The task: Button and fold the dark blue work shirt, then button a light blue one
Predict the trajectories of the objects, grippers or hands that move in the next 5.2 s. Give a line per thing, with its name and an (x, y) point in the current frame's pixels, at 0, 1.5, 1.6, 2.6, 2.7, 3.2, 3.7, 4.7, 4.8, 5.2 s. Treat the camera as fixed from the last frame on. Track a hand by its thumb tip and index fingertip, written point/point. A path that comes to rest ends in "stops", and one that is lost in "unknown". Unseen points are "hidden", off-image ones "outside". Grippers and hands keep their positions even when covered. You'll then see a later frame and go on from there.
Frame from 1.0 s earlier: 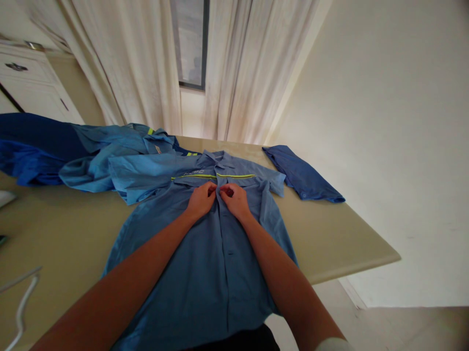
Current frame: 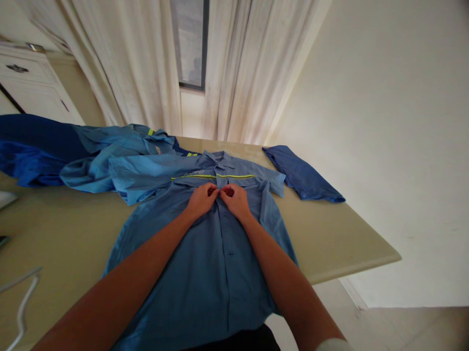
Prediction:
left hand: (217, 191)/(218, 191) (218, 194)/(219, 185) (219, 195)/(221, 188) (217, 194)/(218, 193) (217, 194)/(218, 193) (218, 194)/(220, 194) (218, 195)/(219, 193) (222, 214)/(223, 208) (224, 218)/(225, 214) (225, 214)/(226, 212)
right hand: (221, 193)/(221, 193) (223, 191)/(224, 193) (223, 191)/(224, 193) (221, 190)/(221, 192) (221, 190)/(221, 192) (223, 189)/(223, 193) (224, 186)/(225, 192) (236, 209)/(230, 203) (236, 209)/(231, 202) (233, 214)/(231, 201)

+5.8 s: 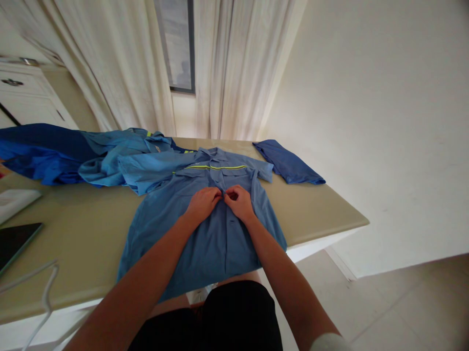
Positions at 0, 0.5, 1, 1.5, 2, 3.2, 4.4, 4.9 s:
left hand: (219, 197)/(221, 197) (218, 198)/(219, 198) (217, 197)/(220, 195) (222, 194)/(217, 190) (220, 193)/(216, 189) (222, 196)/(217, 192) (221, 195)/(221, 193) (221, 199)/(223, 194)

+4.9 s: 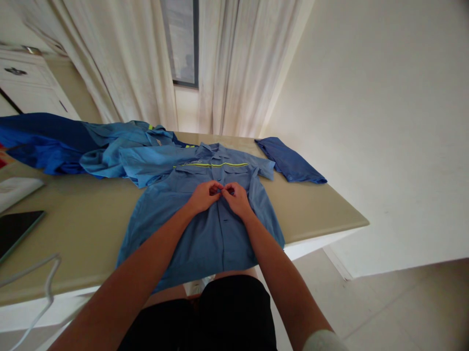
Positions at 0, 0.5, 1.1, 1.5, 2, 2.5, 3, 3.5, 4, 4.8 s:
left hand: (221, 195)/(223, 190) (222, 190)/(223, 187) (217, 193)/(221, 190) (227, 224)/(227, 222) (231, 222)/(231, 222) (231, 221)/(231, 223) (232, 219)/(229, 222) (232, 218)/(230, 219) (227, 220)/(227, 220) (228, 222)/(227, 215)
right hand: (224, 191)/(224, 191) (230, 183)/(229, 185) (240, 222)/(236, 218) (237, 220)/(235, 217) (237, 221)/(234, 219) (235, 223)/(233, 221) (237, 222)/(234, 221) (238, 222)/(233, 221) (233, 224)/(231, 222) (233, 225)/(231, 224)

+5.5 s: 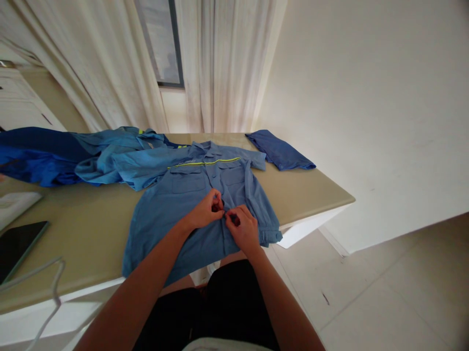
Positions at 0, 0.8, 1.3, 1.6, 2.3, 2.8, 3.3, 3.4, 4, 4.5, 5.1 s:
blue short-sleeved work shirt with yellow chest stripe: (208, 200) (206, 200) (206, 200) (208, 200) (213, 205) (214, 207) (214, 207) (213, 208) (209, 206) (208, 209) (213, 210)
left hand: (223, 214)/(220, 203) (226, 213)/(233, 209) (226, 216)/(234, 210) (226, 214)/(228, 213) (165, 269)/(183, 252) (161, 284)/(182, 265) (151, 198)/(146, 189) (147, 187)/(132, 183) (127, 181)/(111, 174) (144, 178)/(148, 175) (202, 154)/(205, 155)
right hand: (229, 216)/(226, 217) (228, 213)/(228, 213) (229, 210)/(229, 212) (234, 204)/(233, 205) (288, 230)/(287, 218) (292, 237)/(289, 236) (251, 211)/(251, 195) (234, 214)/(234, 193) (213, 183)/(215, 182) (212, 159)/(211, 153) (207, 159)/(208, 159)

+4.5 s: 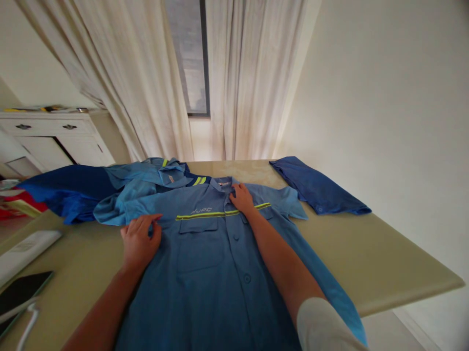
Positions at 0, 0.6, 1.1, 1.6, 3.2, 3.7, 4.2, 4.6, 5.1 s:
left hand: (155, 223)/(161, 217) (221, 189)/(224, 189) (223, 192)/(225, 190) (224, 193)/(227, 189) (221, 194)/(225, 195) (226, 198)/(225, 196) (223, 193)/(222, 187) (209, 198)/(213, 193) (147, 221)/(128, 213)
right hand: (232, 194)/(231, 187) (227, 194)/(227, 194) (231, 194)/(228, 185) (229, 191)/(227, 187) (239, 195)/(235, 180) (243, 187)/(239, 183) (236, 191)/(234, 184) (226, 196)/(231, 188) (219, 209)/(220, 197)

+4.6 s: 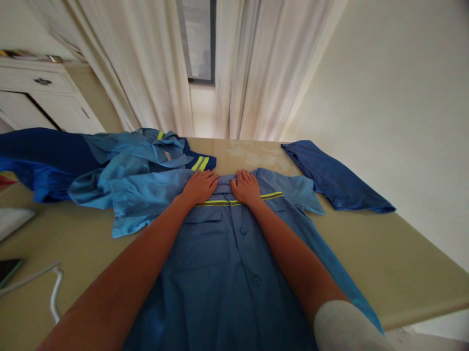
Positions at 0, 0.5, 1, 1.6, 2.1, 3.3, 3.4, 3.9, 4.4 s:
blue short-sleeved work shirt with yellow chest stripe: (236, 253) (236, 260) (237, 263) (238, 263) (232, 261) (230, 255) (232, 253) (231, 258) (232, 258)
left hand: (214, 181)/(217, 175) (140, 204)/(116, 193) (159, 201)/(149, 175) (179, 215)/(181, 218) (178, 211)/(176, 213) (187, 225)/(191, 204) (189, 226)/(195, 208) (186, 223)/(188, 203) (250, 196)/(245, 186)
right hand: (232, 180)/(238, 171) (225, 196)/(227, 181) (218, 206)/(220, 191) (213, 212)/(217, 206) (207, 196)/(213, 191) (288, 181)/(296, 179) (301, 190)/(312, 188) (303, 192)/(297, 186) (273, 214)/(269, 212)

